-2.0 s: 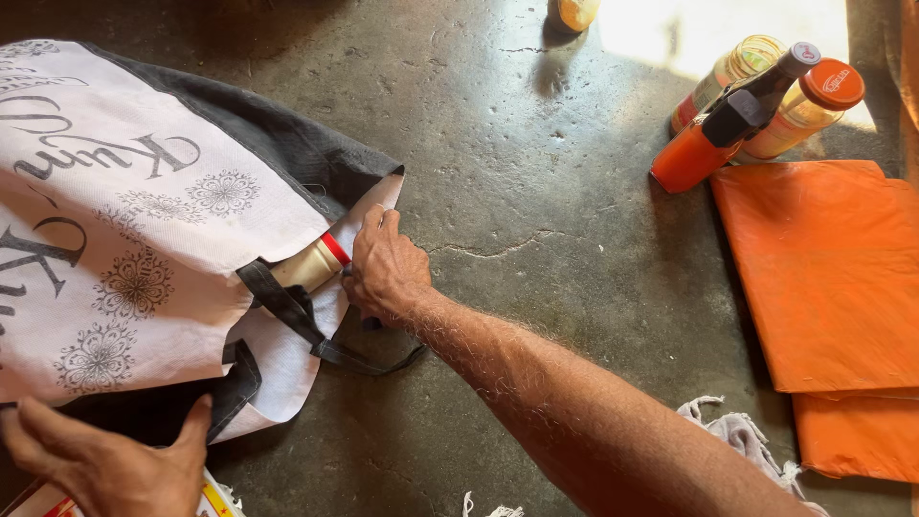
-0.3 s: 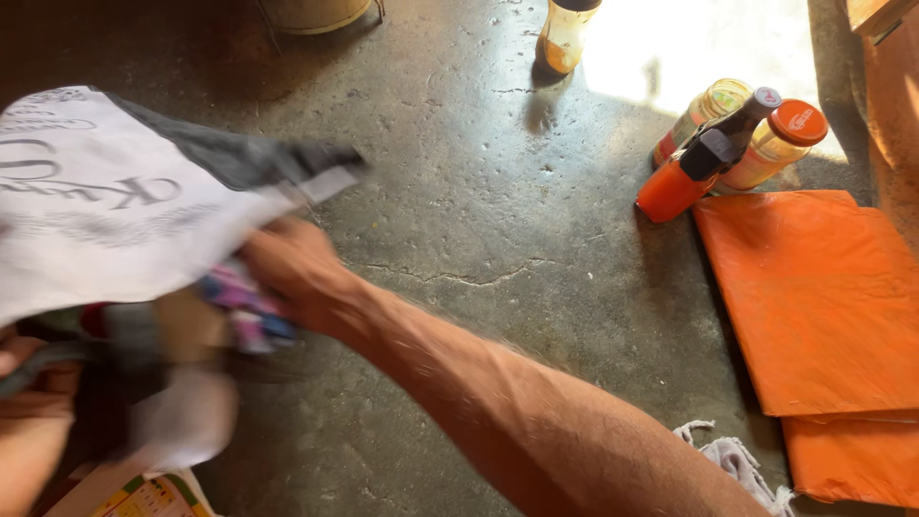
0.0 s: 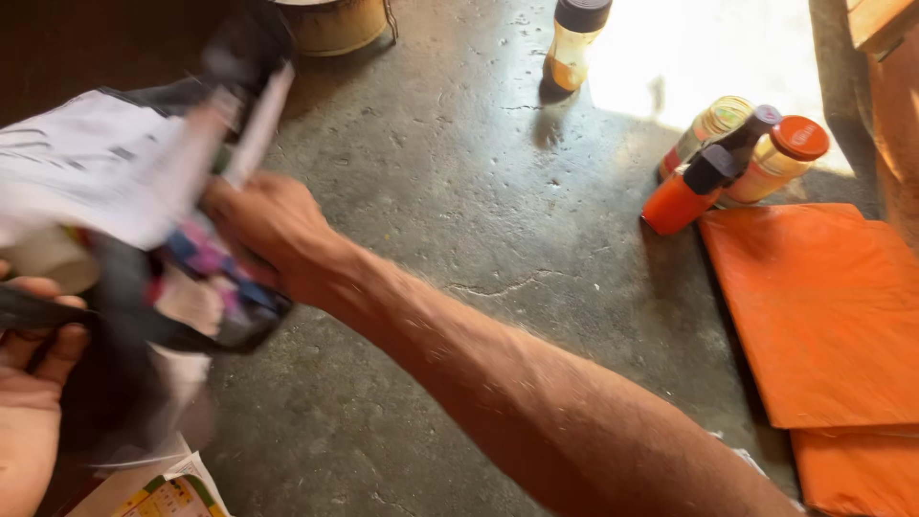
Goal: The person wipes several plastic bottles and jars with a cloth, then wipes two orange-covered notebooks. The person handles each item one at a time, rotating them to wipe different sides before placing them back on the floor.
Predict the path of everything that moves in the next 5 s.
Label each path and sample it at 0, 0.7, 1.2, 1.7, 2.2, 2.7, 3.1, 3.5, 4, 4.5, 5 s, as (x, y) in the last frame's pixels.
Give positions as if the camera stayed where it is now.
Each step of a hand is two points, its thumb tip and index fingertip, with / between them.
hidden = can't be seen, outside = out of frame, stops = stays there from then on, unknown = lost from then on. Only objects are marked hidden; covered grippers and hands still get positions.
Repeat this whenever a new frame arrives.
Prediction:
white and black printed tote bag: (108, 215) (256, 250) stops
pink and blue plaid cloth: (215, 280) (369, 290) (463, 256) (587, 250) (497, 238) (551, 266) stops
clear yellowish jar with brown lid: (573, 43) (573, 43) (573, 43) (573, 43) (573, 43) (573, 43) (573, 43) (573, 43) (563, 23) (543, 73) (515, 199)
left hand: outside/(25, 287) (387, 266)/(371, 219) (491, 208)/(532, 220) (597, 222)/(628, 248) (531, 194)/(557, 213) (533, 83)/(497, 61) (557, 73)/outside (535, 88)/outside (552, 51)/(550, 16) (554, 93)/(542, 41) (518, 268)/(491, 178)
right hand: (211, 205)/(218, 225) (408, 199)/(372, 238) (509, 270)/(528, 208) (638, 244)/(636, 219) (567, 219)/(551, 216) (522, 159)/(554, 66) (538, 96)/(558, 2) (533, 91)/(555, 10) (544, 71)/(570, 10) (532, 117)/(562, 36) (507, 225)/(519, 135)

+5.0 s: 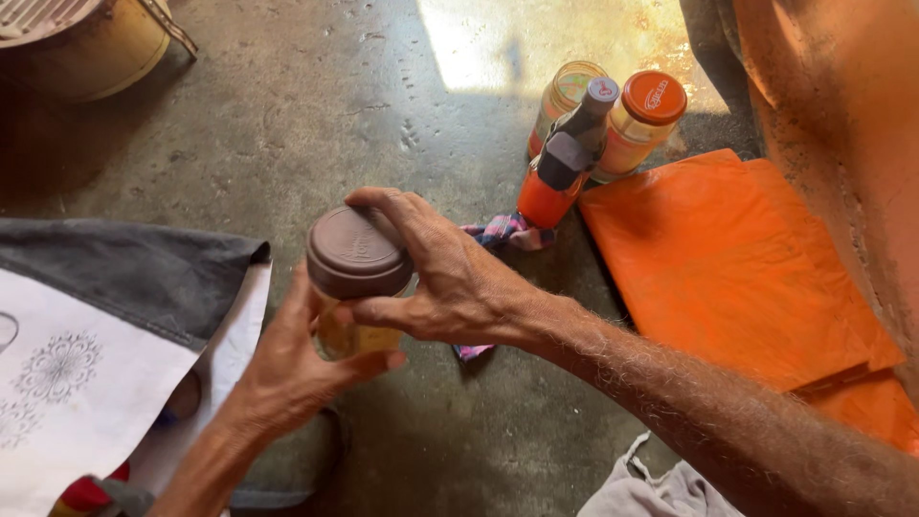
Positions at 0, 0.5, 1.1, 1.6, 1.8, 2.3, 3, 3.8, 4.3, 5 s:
pink and blue plaid cloth: (503, 237) (503, 237) (503, 237) (520, 267) (416, 352) (322, 333) (313, 296) (304, 396) (329, 373) (475, 424)
clear yellowish jar with brown lid: (358, 280) (305, 355) (310, 350) (336, 350) (343, 338) (332, 374) (322, 366) (347, 415) (346, 429) (396, 378)
left hand: (391, 348)/(340, 242) (370, 422)/(340, 332) (373, 379)/(306, 313) (320, 357)/(322, 302) (296, 344)/(349, 307) (281, 333)/(336, 278) (239, 339)/(333, 288) (259, 323)/(326, 308) (279, 378)/(340, 344) (431, 437)/(377, 337)
right hand: (345, 328)/(342, 202) (266, 444)/(251, 319) (341, 299)/(342, 251) (464, 325)/(433, 288) (412, 329)/(397, 302) (286, 375)/(253, 331) (324, 272)/(318, 209) (313, 330)/(301, 275) (328, 304)/(317, 292) (367, 298)/(352, 290)

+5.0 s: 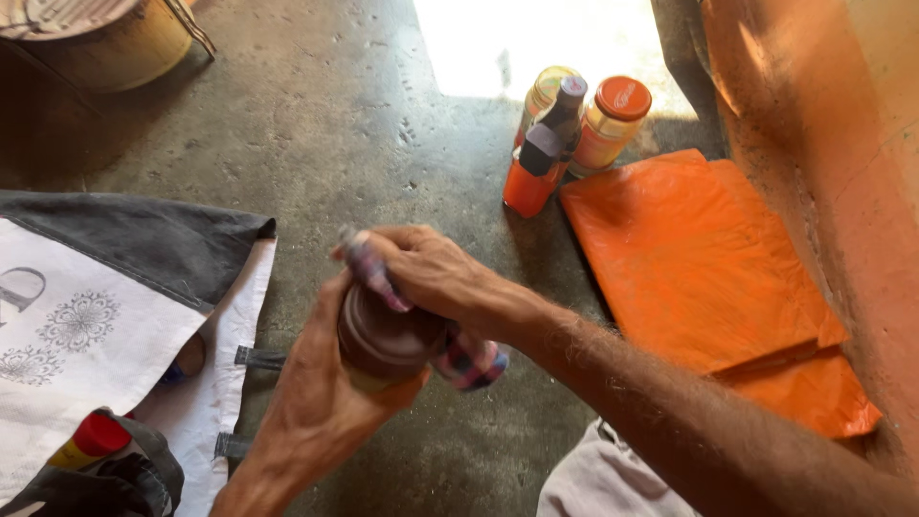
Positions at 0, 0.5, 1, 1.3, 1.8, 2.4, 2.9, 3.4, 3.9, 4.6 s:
pink and blue plaid cloth: (452, 345) (408, 284) (272, 221) (288, 279) (308, 273) (342, 202) (383, 200) (307, 246) (343, 271) (370, 232)
clear yellowish jar with brown lid: (388, 337) (356, 311) (352, 347) (323, 373) (338, 378) (366, 345) (358, 317) (387, 353) (376, 317) (389, 298)
left hand: (417, 377)/(371, 287) (372, 312)/(332, 238) (270, 268)/(309, 226) (271, 246)/(328, 220) (306, 265)/(358, 247) (303, 273)/(357, 255) (299, 271)/(354, 274) (327, 259)/(390, 251) (437, 309)/(396, 246) (439, 309)/(396, 258)
right hand: (362, 250)/(349, 251) (362, 208)/(342, 192) (329, 214)/(317, 165) (315, 292)/(330, 194) (334, 293)/(353, 214) (376, 243)/(369, 201) (379, 222)/(366, 225) (368, 234)/(347, 216) (364, 260)/(366, 232) (375, 256)/(366, 224)

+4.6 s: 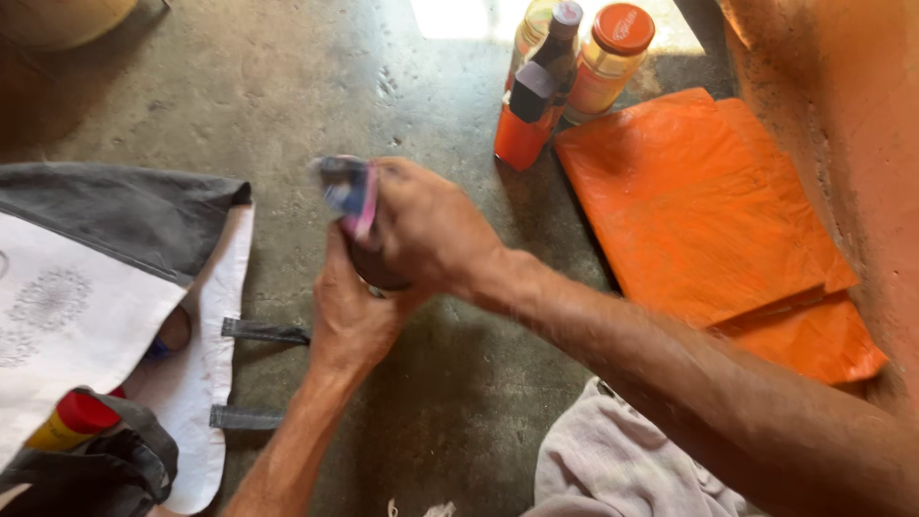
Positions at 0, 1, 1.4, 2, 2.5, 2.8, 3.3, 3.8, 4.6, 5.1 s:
pink and blue plaid cloth: (349, 194) (310, 239) (324, 229) (463, 232) (462, 242) (397, 229) (372, 240) (485, 246) (384, 234) (407, 230)
clear yellowish jar with brown lid: (376, 266) (349, 288) (344, 282) (347, 280) (362, 302) (391, 282) (372, 279) (375, 288) (389, 284) (373, 272)
left hand: (430, 275)/(383, 223) (415, 285)/(376, 228) (398, 297)/(356, 224) (396, 293)/(344, 242) (410, 311)/(371, 264) (413, 318)/(360, 254) (398, 290)/(357, 252) (423, 310)/(359, 255) (425, 314)/(361, 252) (363, 277)/(326, 240)
right hand: (357, 221)/(347, 185) (335, 242)/(332, 198) (335, 221)/(321, 209) (361, 232)/(355, 224) (374, 254)/(363, 248) (389, 221)/(387, 226) (376, 237)/(371, 234) (384, 243)/(378, 241) (378, 230)/(373, 235) (396, 225)/(396, 227)

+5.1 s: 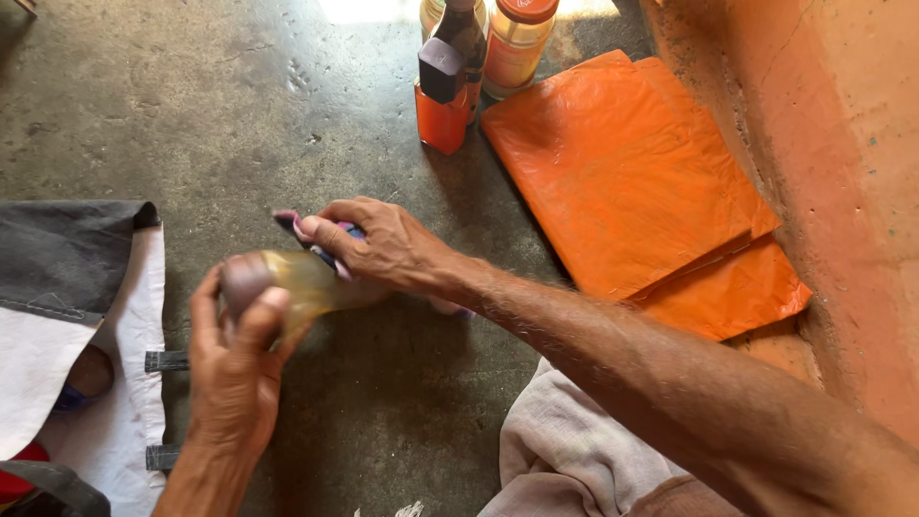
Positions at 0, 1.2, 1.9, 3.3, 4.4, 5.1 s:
white and black printed tote bag: (65, 337) (65, 337) (65, 337) outside outside outside
pink and blue plaid cloth: (327, 237) (319, 401) (382, 302) stops
clear yellowish jar with brown lid: (294, 287) (156, 245) (172, 400) outside hidden hidden
left hand: (279, 297)/(238, 260) (198, 249)/(54, 220) (162, 405)/(133, 341) outside outside outside
right hand: (313, 234)/(319, 234) (280, 281)/(272, 297) (171, 460)/(101, 310) outside/(115, 396) outside outside

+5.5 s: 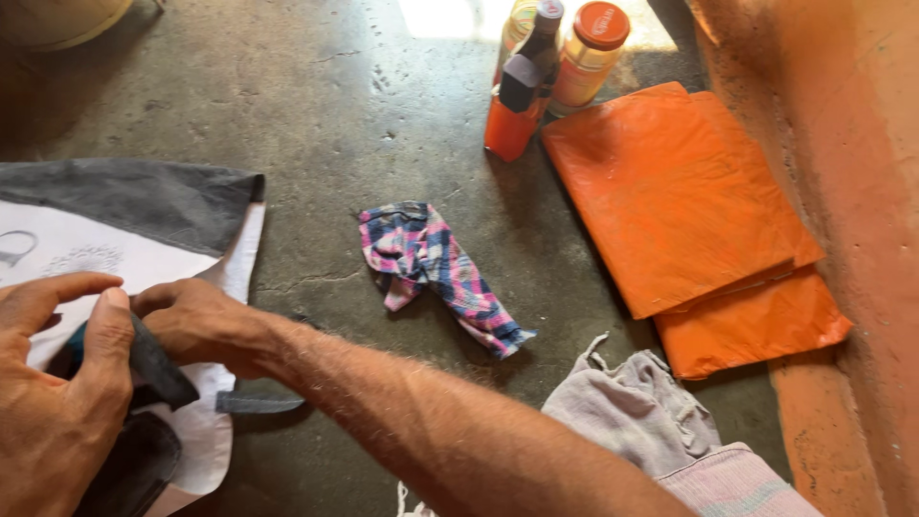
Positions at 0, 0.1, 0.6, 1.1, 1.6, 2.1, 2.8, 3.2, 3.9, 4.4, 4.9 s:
white and black printed tote bag: (122, 273) (130, 258) (294, 191) stops
orange bottle with black cap: (511, 113) (511, 113) (511, 113) (511, 113) (511, 113) (515, 97) (494, 117) (478, 129) (456, 143) (425, 157) (382, 157)
left hand: (120, 305)/(105, 291) (138, 295)/(123, 279) (319, 232)/(308, 205) (423, 203)/(408, 137) (510, 145)/(509, 58) (518, 113)/(524, 55) (495, 131)/(495, 81) (479, 146)/(477, 93) (456, 160)/(454, 110) (429, 161)/(422, 115) (394, 166)/(379, 122)
right hand: (121, 331)/(134, 322) (148, 327)/(149, 319) (302, 238)/(302, 221) (454, 142)/(441, 104) (500, 115)/(515, 25) (502, 100)/(542, 8) (476, 123)/(547, 6) (461, 137)/(519, 19) (437, 153)/(492, 29) (406, 159)/(436, 51) (372, 163)/(385, 108)

